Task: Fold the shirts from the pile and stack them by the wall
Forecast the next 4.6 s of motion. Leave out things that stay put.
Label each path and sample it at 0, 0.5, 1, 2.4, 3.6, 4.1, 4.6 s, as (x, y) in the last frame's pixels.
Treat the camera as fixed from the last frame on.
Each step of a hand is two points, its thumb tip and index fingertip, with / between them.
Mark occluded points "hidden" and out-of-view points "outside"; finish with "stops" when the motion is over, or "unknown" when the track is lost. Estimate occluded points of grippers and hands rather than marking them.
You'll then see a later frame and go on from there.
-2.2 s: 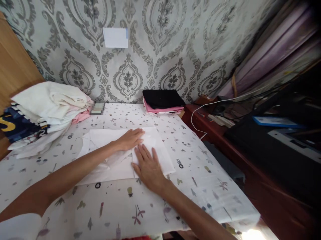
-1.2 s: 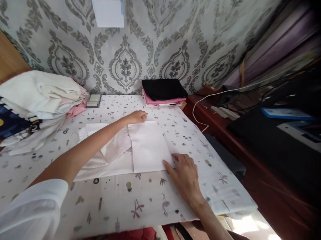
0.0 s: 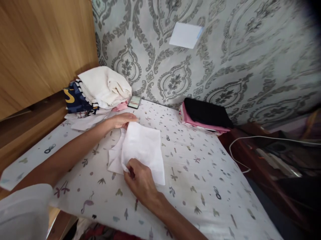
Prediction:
white shirt: (141, 150) (137, 148) (132, 151) (138, 146) (138, 155) (156, 152) (208, 137)
left hand: (140, 119)/(137, 120) (129, 122)/(131, 120) (156, 141)/(160, 140) (152, 194)/(161, 178) (142, 132)/(141, 128) (141, 137)/(137, 136) (188, 123)/(180, 110)
right hand: (130, 171)/(130, 174) (116, 166)/(113, 167) (134, 169)/(135, 153) (171, 147)/(166, 147) (142, 175)/(147, 185) (179, 157)/(176, 158) (232, 145)/(226, 135)

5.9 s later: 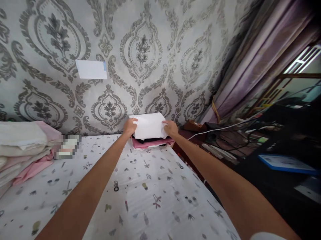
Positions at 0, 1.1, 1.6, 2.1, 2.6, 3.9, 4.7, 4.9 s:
cream shirt: (20, 138) (20, 138) (14, 147) (56, 165) (96, 182) (117, 216) (116, 187) (117, 191)
left hand: (135, 127)/(139, 121) outside outside unknown
right hand: (168, 127)/(163, 123) (116, 153)/(116, 150) outside unknown

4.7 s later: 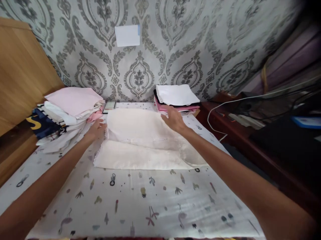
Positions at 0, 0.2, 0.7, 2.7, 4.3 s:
cream shirt: (143, 139) (145, 140) (145, 146) (145, 157) (140, 154)
left hand: (107, 124)/(105, 120) (104, 142)/(101, 138) (96, 158)/(97, 154) (115, 117)/(116, 116) (114, 168)/(121, 155)
right hand: (163, 115)/(162, 107) (180, 140)/(181, 131) (189, 168)/(186, 156) (185, 124)/(187, 121) (151, 181)/(143, 168)

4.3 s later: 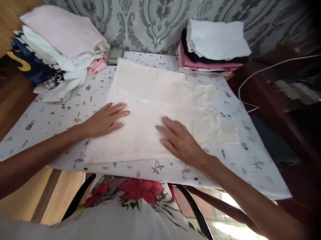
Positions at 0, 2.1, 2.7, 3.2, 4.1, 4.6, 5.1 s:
cream shirt: (153, 113) (164, 102) (168, 99) (157, 106) (159, 109) (158, 109) (166, 110)
left hand: (124, 125)/(131, 113) (114, 99)/(111, 103) (134, 118)/(138, 102) (126, 85)/(128, 74) (115, 82)/(122, 84) (112, 94)/(118, 89) (116, 110)/(117, 112)
right hand: (163, 140)/(156, 127) (198, 125)/(196, 130) (175, 132)/(170, 115) (196, 82)/(190, 80) (193, 89)/(187, 88) (189, 97)/(182, 99) (155, 101)/(149, 100)

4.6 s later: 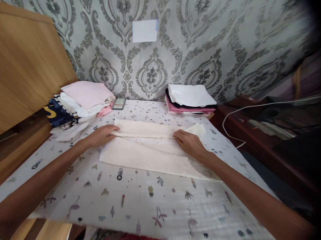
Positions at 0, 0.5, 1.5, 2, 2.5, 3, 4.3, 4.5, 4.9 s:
cream shirt: (153, 147) (159, 149) (160, 152) (152, 148) (153, 150) (152, 151) (157, 146) (157, 149) (159, 146)
left hand: (114, 135)/(119, 130) (116, 149)/(117, 150) (129, 138)/(129, 127) (121, 140)/(122, 140) (123, 137)/(124, 135) (122, 132)/(126, 133) (113, 118)/(116, 114) (118, 120)/(120, 116) (119, 115)/(120, 116)
right hand: (178, 137)/(173, 137) (149, 140)/(145, 139) (141, 141)/(139, 132) (173, 135)/(168, 131) (184, 130)/(180, 124) (189, 124)/(184, 122) (171, 126)/(168, 121) (151, 135)/(146, 128) (125, 132)/(122, 133)

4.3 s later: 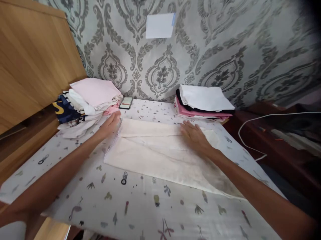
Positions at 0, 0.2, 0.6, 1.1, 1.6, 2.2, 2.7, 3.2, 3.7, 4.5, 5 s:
cream shirt: (165, 152) (164, 155) (167, 152) (163, 152) (166, 149) (162, 152) (162, 152) (162, 153) (164, 151) (159, 156) (156, 155)
left hand: (120, 119)/(123, 114) (124, 120)/(126, 117) (126, 116)/(126, 117) (140, 136)/(142, 131) (122, 131)/(124, 125) (135, 128)/(135, 121) (137, 139)/(134, 140) (123, 142)/(124, 138) (117, 140)/(116, 134) (139, 132)/(144, 128) (125, 128)/(132, 122)
right hand: (181, 131)/(178, 125) (158, 139)/(154, 131) (131, 134)/(128, 135) (133, 120)/(133, 124) (129, 132)/(126, 130) (161, 129)/(162, 123) (165, 144)/(161, 139) (176, 159)/(172, 149) (176, 158)/(171, 149) (160, 134)/(160, 127) (161, 134)/(161, 127)

